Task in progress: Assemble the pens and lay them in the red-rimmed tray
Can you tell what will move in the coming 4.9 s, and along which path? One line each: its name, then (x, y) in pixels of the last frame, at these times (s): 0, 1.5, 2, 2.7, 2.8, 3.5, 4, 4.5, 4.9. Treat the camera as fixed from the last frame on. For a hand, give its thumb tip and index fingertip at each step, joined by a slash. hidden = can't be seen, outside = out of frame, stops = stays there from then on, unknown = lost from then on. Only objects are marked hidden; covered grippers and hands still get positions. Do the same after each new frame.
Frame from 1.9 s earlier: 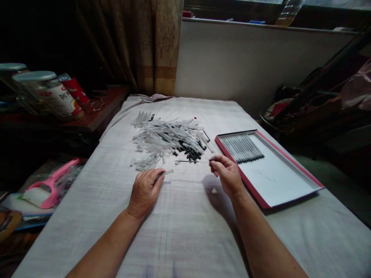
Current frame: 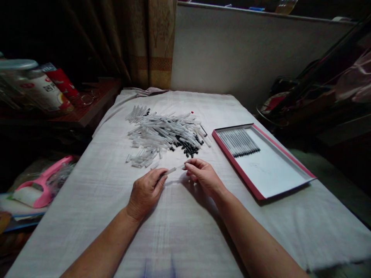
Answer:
translucent pen barrel: (167, 173) (166, 172) (166, 172) (169, 175) (169, 174) (173, 177) (174, 177) (177, 181) (176, 179)
black pen end plug: hidden hidden (188, 155) (190, 178) (190, 178) (184, 172) (182, 174) (183, 180) (183, 179)
left hand: (165, 177)/(167, 172) (164, 176)/(166, 171) (164, 177)/(166, 172) (167, 179)/(169, 174) (167, 180)/(169, 174) (169, 182)/(173, 176) (170, 183)/(174, 177) stops
right hand: (185, 164)/(186, 166) (184, 163)/(182, 162) (188, 158)/(187, 156) (189, 183)/(190, 179) (190, 182)/(191, 179) (183, 174)/(184, 172) (182, 177)/(181, 174) (184, 177)/(189, 189) (185, 180)/(185, 185)

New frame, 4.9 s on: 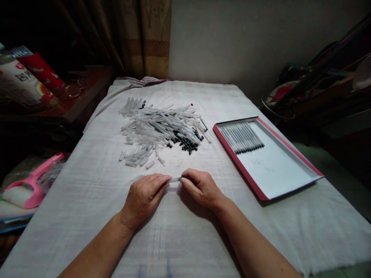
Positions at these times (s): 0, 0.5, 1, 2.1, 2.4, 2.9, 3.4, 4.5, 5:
translucent pen barrel: (172, 180) (171, 179) (172, 180) (165, 171) (165, 170) (149, 169) (169, 180) (173, 183) (211, 151)
black pen end plug: (180, 179) (181, 178) (180, 178) (180, 173) (176, 172) hidden hidden hidden (188, 158)
translucent pen cap: hidden hidden hidden hidden hidden (160, 157) (192, 163) (180, 178) (228, 138)
left hand: (167, 186)/(171, 180) (167, 186)/(171, 180) (167, 185)/(170, 179) (159, 157)/(156, 157) (155, 156)/(153, 157) (153, 167)/(154, 159) (173, 184)/(174, 172) (173, 186)/(177, 180) (173, 179)/(173, 173)
right hand: (182, 180)/(182, 186) (181, 181)/(180, 180) (182, 179)/(180, 183) (182, 173)/(181, 183) (179, 173)/(179, 183) (160, 162)/(156, 154) (192, 163)/(191, 161) (181, 177)/(181, 175) (217, 141)/(210, 143)

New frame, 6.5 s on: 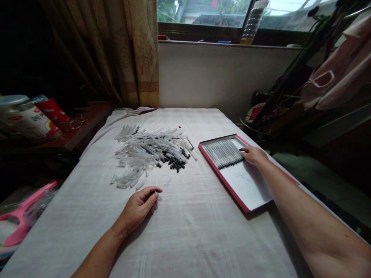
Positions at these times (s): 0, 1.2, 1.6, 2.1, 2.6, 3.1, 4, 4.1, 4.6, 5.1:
translucent pen barrel: (192, 152) (191, 156) (164, 180) (152, 182) (152, 183) (151, 184) (156, 189) (151, 184) (142, 180) (158, 188)
black ink refill: (190, 144) (190, 144) (190, 144) (189, 143) (184, 155) (176, 175) hidden hidden hidden hidden
black pen end plug: hidden hidden hidden hidden hidden hidden hidden hidden (158, 165) (171, 184)
left hand: (159, 194)/(160, 193) (158, 194)/(160, 193) (153, 194)/(154, 183) (150, 190)/(154, 181) (149, 190)/(153, 182) (149, 189)/(153, 181) (153, 194)/(157, 186) (148, 193)/(151, 184) (140, 188)/(143, 178) (153, 195)/(158, 183)
right hand: (241, 152)/(239, 150) (198, 160)/(198, 158) (178, 175)/(176, 175) (190, 153)/(190, 152) unknown

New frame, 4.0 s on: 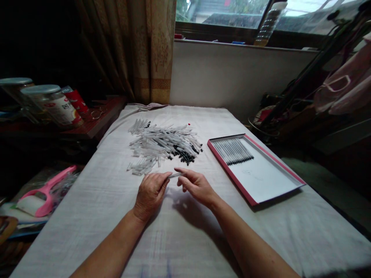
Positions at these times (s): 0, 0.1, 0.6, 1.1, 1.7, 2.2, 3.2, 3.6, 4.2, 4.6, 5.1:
translucent pen barrel: (170, 176) (166, 171) (158, 167) (172, 175) (174, 177) (176, 179) (176, 180) (176, 179) (176, 179) (176, 180) (171, 170)
black pen end plug: hidden hidden (170, 156) (185, 172) (184, 174) (185, 178) (186, 178) (186, 177) (185, 178) (185, 179) (189, 173)
left hand: (168, 180)/(171, 173) (164, 178)/(167, 171) (157, 173)/(159, 165) (168, 181)/(172, 171) (170, 184)/(175, 175) (170, 185)/(176, 177) (170, 186)/(176, 179) (170, 185)/(176, 179) (170, 186)/(175, 179) (170, 186)/(176, 180) (169, 174)/(168, 175)
right hand: (179, 177)/(174, 169) (175, 177)/(171, 165) (171, 157)/(171, 158) (186, 174)/(184, 171) (185, 175)/(181, 175) (186, 177)/(184, 184) (186, 179)/(186, 182) (186, 180)/(185, 180) (186, 178)/(186, 184) (185, 177)/(188, 187) (190, 169)/(189, 180)

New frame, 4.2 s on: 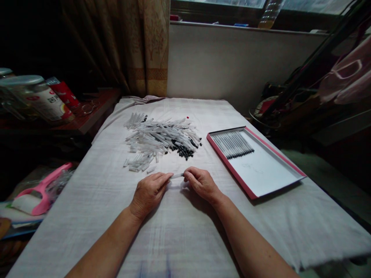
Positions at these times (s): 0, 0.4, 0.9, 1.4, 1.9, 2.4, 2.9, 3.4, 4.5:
translucent pen barrel: (174, 176) (174, 177) (169, 168) (154, 171) (148, 164) (161, 172) (170, 178) (172, 179) (255, 134)
black pen end plug: (183, 175) (184, 176) (187, 169) (173, 173) hidden hidden hidden hidden (245, 152)
translucent pen cap: hidden hidden hidden hidden (177, 141) (182, 157) (185, 168) (179, 176) (259, 118)
left hand: (168, 183)/(173, 175) (168, 183)/(174, 176) (166, 171)/(166, 171) (154, 165)/(156, 162) (154, 165)/(156, 160) (165, 175)/(168, 168) (170, 181)/(175, 174) (170, 184)/(175, 179) (173, 178)/(174, 170)
right hand: (184, 174)/(184, 180) (183, 173)/(187, 184) (188, 165)/(188, 176) (173, 167)/(177, 181) (177, 145)/(174, 145) (181, 154)/(184, 155) (185, 167)/(187, 167) (181, 177)/(180, 175) (248, 128)/(244, 131)

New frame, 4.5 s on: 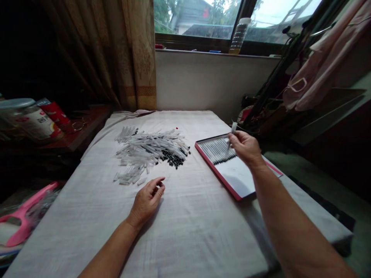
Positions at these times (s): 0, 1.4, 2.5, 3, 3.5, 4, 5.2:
translucent pen barrel: (231, 141) (234, 149) (228, 148) stops
translucent pen barrel: hidden hidden hidden (176, 150) (164, 178) (158, 181) (158, 181)
right hand: (226, 136)/(224, 138) (237, 153)/(235, 152) (174, 151)/(175, 151) (175, 151)/(177, 152) (172, 171)/(173, 176) (181, 155)/(183, 154) (179, 155)/(180, 156)

